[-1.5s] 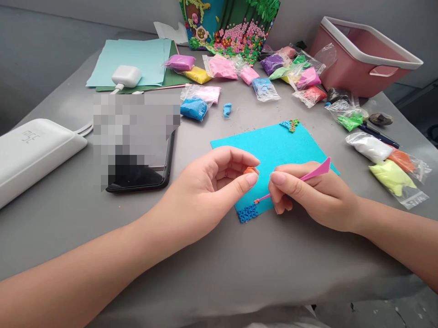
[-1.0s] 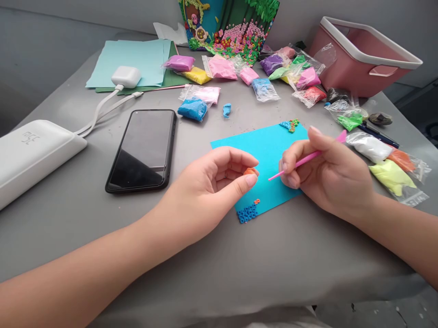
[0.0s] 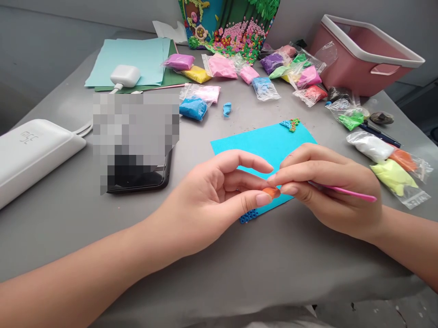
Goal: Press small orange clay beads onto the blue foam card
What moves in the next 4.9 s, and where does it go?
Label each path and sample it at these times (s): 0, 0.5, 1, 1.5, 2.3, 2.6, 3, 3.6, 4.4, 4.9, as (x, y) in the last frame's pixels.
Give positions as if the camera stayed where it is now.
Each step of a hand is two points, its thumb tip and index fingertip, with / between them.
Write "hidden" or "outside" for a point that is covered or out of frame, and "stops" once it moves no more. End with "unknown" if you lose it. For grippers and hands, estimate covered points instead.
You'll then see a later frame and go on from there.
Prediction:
pink plastic sculpting tool: (335, 190) (342, 188) (324, 187) (318, 191) (309, 203) (305, 206) (285, 211) (278, 212) (321, 185) (313, 179)
orange clay lump: (271, 192) (268, 190) (258, 174) stops
left hand: (279, 197)/(272, 176) (276, 194)/(279, 176) (269, 174)/(268, 169) (265, 173)/(266, 168) stops
right hand: (280, 187)/(268, 197) (290, 175)/(289, 185) (278, 178)/(282, 186) (268, 190)/(275, 196) (271, 196)/(271, 201) (269, 203)/(270, 204) (270, 200)/(258, 203) (273, 203)/(257, 204) (292, 181)/(286, 203) (292, 186)/(283, 202)

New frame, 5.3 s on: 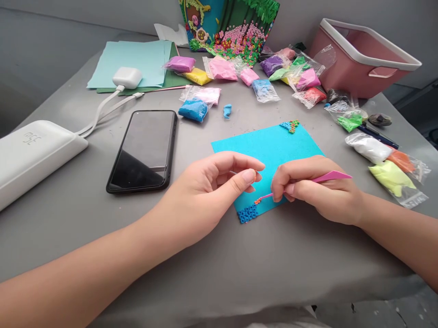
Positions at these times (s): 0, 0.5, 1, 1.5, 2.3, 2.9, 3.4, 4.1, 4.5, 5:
pink plastic sculpting tool: (309, 182) (310, 183) (327, 163) (342, 214) (339, 209) (351, 218) (343, 200) (319, 209) (308, 216) (303, 218)
orange clay lump: (257, 177) (258, 177) (261, 185) (265, 194) (271, 187) hidden hidden (247, 165) stops
left hand: (265, 171)/(264, 172) (265, 172)/(266, 173) (267, 177)/(265, 168) (279, 205)/(273, 171) (276, 191)/(275, 170) (277, 209)/(271, 175) (269, 173)/(260, 157) (268, 173)/(259, 162) (258, 155)/(262, 169) (252, 152)/(261, 169)
right hand: (290, 187)/(282, 204) (290, 189)/(280, 207) (306, 157)/(293, 171) (279, 201)/(272, 204) (284, 189)/(272, 190) (281, 200)/(273, 207) (291, 176)/(283, 185) (270, 199)/(273, 204) (267, 209)/(265, 209) (269, 208)/(258, 207)

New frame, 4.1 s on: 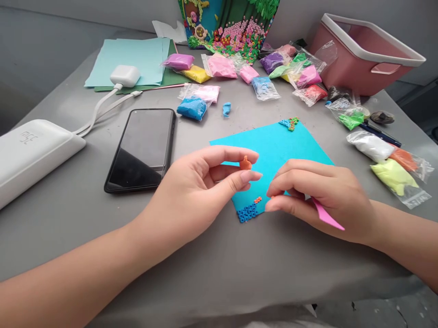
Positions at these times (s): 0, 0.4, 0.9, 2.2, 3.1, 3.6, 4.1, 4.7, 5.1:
pink plastic sculpting tool: (319, 209) (308, 216) (303, 218) (315, 181) (304, 187) (307, 183) (306, 187) (332, 161) (352, 214)
orange clay lump: (245, 164) (245, 165) (244, 167) (253, 182) (254, 183) (255, 186) (255, 185) (262, 183) (268, 190)
left hand: (267, 172)/(258, 160) (256, 153)/(260, 168) (250, 150)/(259, 168) (262, 168)/(267, 187) (264, 167)/(268, 187) (265, 171)/(268, 189) (266, 171)/(270, 189) (271, 177)/(269, 176) (277, 204)/(276, 171)
right hand: (269, 199)/(272, 203) (266, 208)/(264, 209) (268, 208)/(257, 207) (288, 186)/(289, 206) (288, 196)/(282, 210) (288, 191)/(281, 205) (287, 196)/(282, 211) (319, 157)/(320, 178) (279, 195)/(269, 192)

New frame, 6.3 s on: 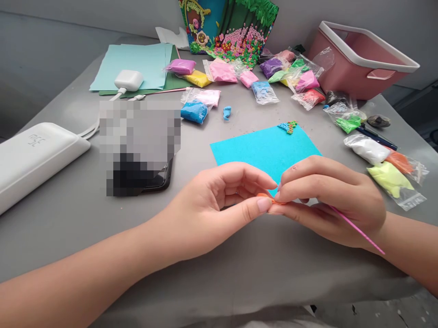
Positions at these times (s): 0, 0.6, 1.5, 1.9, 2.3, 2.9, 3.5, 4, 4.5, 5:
pink plastic sculpting tool: (342, 216) (334, 208) (315, 221) (311, 218) (305, 226) (303, 226) (340, 234) (303, 193) (301, 196) (300, 199)
orange clay lump: (266, 197) (256, 178) hidden hidden hidden hidden hidden hidden hidden hidden
left hand: (279, 207)/(280, 196) (269, 182)/(270, 175) (268, 176)/(262, 169) (272, 179)/(263, 173) (270, 179)/(260, 175) (264, 176)/(259, 178) (265, 185)/(260, 182) stops
right hand: (276, 203)/(282, 206) (269, 202)/(284, 207) (268, 206)/(265, 210) (266, 209)/(266, 210) (265, 211)/(257, 214) (261, 223)/(251, 210) (293, 219)/(259, 212) (285, 202)/(278, 216) (286, 205)/(276, 218) (283, 206)/(274, 219)

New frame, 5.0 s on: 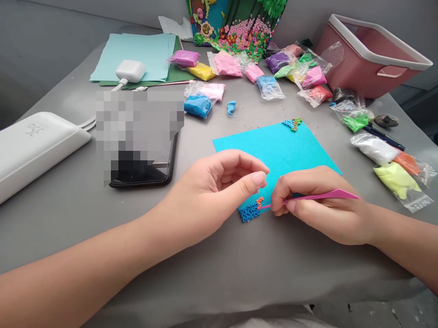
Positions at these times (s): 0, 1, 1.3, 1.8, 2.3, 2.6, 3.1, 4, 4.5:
pink plastic sculpting tool: (311, 198) (358, 208) (361, 212) (353, 210) (342, 199) (331, 209) (334, 208) (317, 224) (315, 229)
orange clay lump: hidden (277, 191) (277, 193) (280, 197) (266, 175) hidden hidden hidden hidden
left hand: (277, 180)/(268, 178) (284, 197)/(277, 169) (284, 203)/(280, 176) (282, 203)/(280, 180) (275, 176)/(278, 175) (272, 174)/(273, 175) (275, 178)/(274, 176) (271, 177)/(270, 178) (272, 177)/(271, 178)
right hand: (291, 204)/(283, 218) (292, 188)/(274, 186) (287, 195)/(277, 204) (283, 203)/(280, 200) (288, 186)/(283, 196) (278, 202)/(269, 206) (274, 207)/(274, 211) (274, 212)/(270, 214) (275, 214)/(264, 215)

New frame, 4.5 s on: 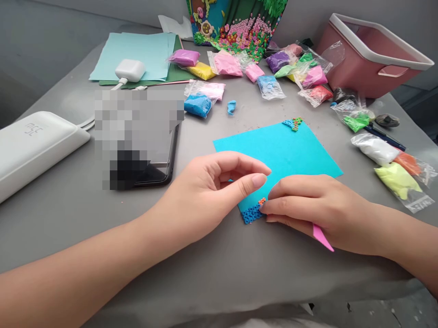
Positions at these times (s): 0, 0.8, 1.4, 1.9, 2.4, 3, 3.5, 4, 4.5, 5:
pink plastic sculpting tool: (317, 231) (320, 233) (311, 225) (323, 230) (321, 180) (314, 193) (312, 194) (361, 175) (373, 228) (364, 204)
left hand: (273, 177)/(271, 178) (273, 179)/(271, 179) (271, 181)/(272, 181) (273, 183)/(272, 184) (271, 181)/(271, 181) (274, 180)/(271, 181) (273, 180)/(271, 183) (278, 185)/(269, 171) (286, 207)/(283, 183) (281, 190)/(279, 184)
right hand: (276, 214)/(265, 216) (279, 214)/(266, 218) (272, 209)/(267, 215) (285, 215)/(272, 215) (289, 193)/(292, 204) (295, 203)/(286, 216) (293, 204)/(285, 218) (332, 165)/(329, 187) (287, 201)/(278, 207) (302, 181)/(292, 188)

